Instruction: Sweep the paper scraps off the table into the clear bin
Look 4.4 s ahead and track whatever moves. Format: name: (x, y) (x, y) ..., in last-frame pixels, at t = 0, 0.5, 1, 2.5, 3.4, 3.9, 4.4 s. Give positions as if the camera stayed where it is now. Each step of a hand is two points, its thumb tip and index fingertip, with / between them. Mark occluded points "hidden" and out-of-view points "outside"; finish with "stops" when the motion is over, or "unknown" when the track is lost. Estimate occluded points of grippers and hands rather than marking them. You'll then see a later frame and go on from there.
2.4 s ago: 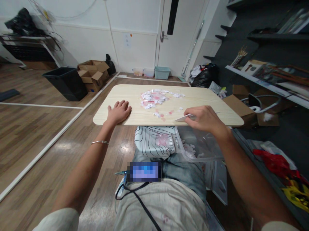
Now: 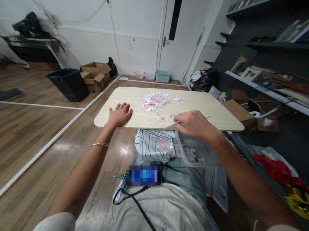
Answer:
translucent plastic scraper card: (174, 124) (172, 120) (170, 123) (191, 122) (193, 121) (187, 120) (176, 122)
right hand: (177, 122)/(177, 126) (174, 116)/(174, 120) (172, 121)/(172, 124) (194, 118)/(192, 120) (195, 117)/(194, 118) (190, 116)/(188, 118) (179, 119)/(177, 120)

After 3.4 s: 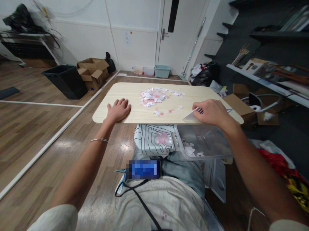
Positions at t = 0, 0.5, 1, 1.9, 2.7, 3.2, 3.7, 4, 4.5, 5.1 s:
translucent plastic scraper card: (193, 116) (187, 115) (175, 117) (177, 113) (182, 108) (183, 105) (189, 105) (190, 107) (197, 117) (191, 113)
white paper scrap: (181, 107) (181, 107) hidden hidden hidden hidden (180, 108) (180, 108) (186, 117) (188, 123)
right hand: (195, 111)/(193, 112) (189, 111)/(187, 112) (178, 113)/(176, 114) (180, 107)/(179, 111) (185, 102)/(183, 106) (187, 99)/(185, 103) (193, 100)/(190, 103) (194, 103)/(191, 107) (200, 115)/(198, 120) (194, 107)/(194, 112)

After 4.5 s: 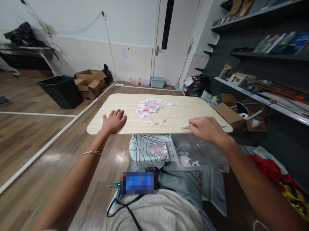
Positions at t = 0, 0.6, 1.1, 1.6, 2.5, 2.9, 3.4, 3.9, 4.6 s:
translucent plastic scraper card: (189, 127) (184, 122) (190, 131) (186, 117) stops
white paper scrap: (180, 126) (181, 132) (183, 138) hidden hidden hidden hidden hidden hidden
right hand: (192, 125)/(191, 129) (186, 118)/(186, 122) (190, 127)/(192, 132) (188, 113)/(186, 114) (189, 117)/(186, 118) (189, 119)/(186, 119) (191, 120)/(189, 122) (190, 118)/(189, 121) (189, 115)/(183, 112)

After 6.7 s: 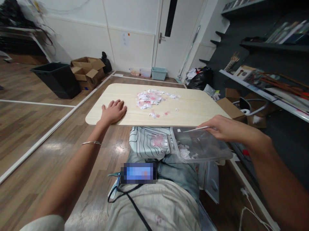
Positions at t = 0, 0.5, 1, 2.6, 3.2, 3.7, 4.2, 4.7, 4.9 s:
translucent plastic scraper card: (199, 129) (194, 114) hidden hidden (188, 104) (197, 112) (200, 121) (190, 113) (186, 116)
right hand: (203, 132)/(196, 135) (197, 116)/(190, 115) unknown

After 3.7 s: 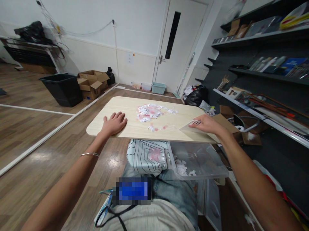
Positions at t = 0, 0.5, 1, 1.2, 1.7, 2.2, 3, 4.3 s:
translucent plastic scraper card: (192, 127) (196, 137) (186, 128) (182, 131) (175, 134) (164, 141) (166, 141) (184, 124)
right hand: (187, 125)/(196, 128) (191, 134)/(201, 139) (184, 123)/(188, 127) (181, 127)/(185, 131) (173, 131)/(176, 135) (163, 137)/(166, 140) (165, 138)/(169, 141) (182, 121)/(185, 124)

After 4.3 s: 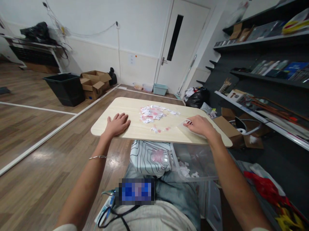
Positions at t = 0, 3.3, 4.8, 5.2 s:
translucent plastic scraper card: (186, 126) (189, 128) (188, 134) (189, 140)
left hand: (128, 120)/(129, 117) (128, 110)/(126, 110) stops
right hand: (185, 123)/(187, 126) (187, 126)/(189, 126) (183, 129)/(184, 128) (181, 134)/(182, 133)

